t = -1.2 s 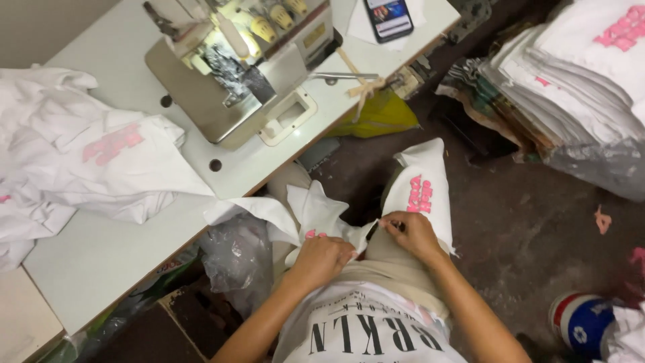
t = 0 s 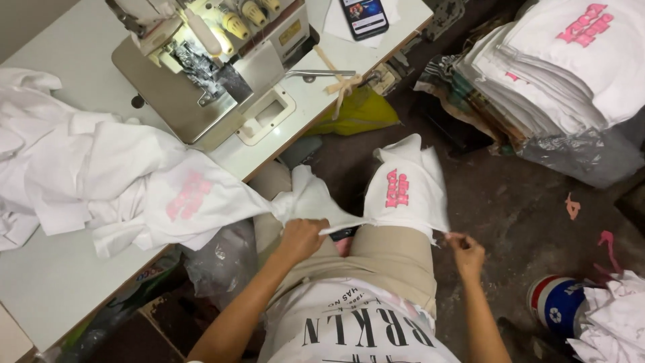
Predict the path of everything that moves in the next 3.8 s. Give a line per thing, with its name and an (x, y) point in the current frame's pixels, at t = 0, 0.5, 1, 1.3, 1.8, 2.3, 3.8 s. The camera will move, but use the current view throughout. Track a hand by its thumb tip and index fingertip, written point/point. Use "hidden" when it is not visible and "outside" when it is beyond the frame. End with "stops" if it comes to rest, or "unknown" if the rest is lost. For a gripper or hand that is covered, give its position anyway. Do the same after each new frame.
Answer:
black thread snips: (459, 242) (385, 216) (518, 227) (582, 202) (454, 238) (369, 222) (511, 221)
white fabric piece with pink print: (312, 204) (307, 214) (432, 253) (456, 153) (397, 199) stops
white fabric piece with pink print: (186, 197) (186, 197) (287, 251) (338, 170) (301, 201) (298, 214) (443, 156)
white fabric piece with pink print: hidden hidden (93, 189) (93, 189) (93, 189) (93, 189) (322, 194)
left hand: (322, 234)/(326, 228) (343, 253)/(340, 253) (273, 225)/(260, 209) (313, 175)/(299, 177) (327, 236)/(321, 235) (339, 249)/(333, 253) (324, 197)/(323, 193)
right hand: (447, 233)/(450, 234) (373, 217)/(369, 211) (495, 242)/(499, 218) (562, 171)/(569, 173) (444, 226)/(448, 232) (352, 235)/(345, 215) (486, 204)/(492, 202)

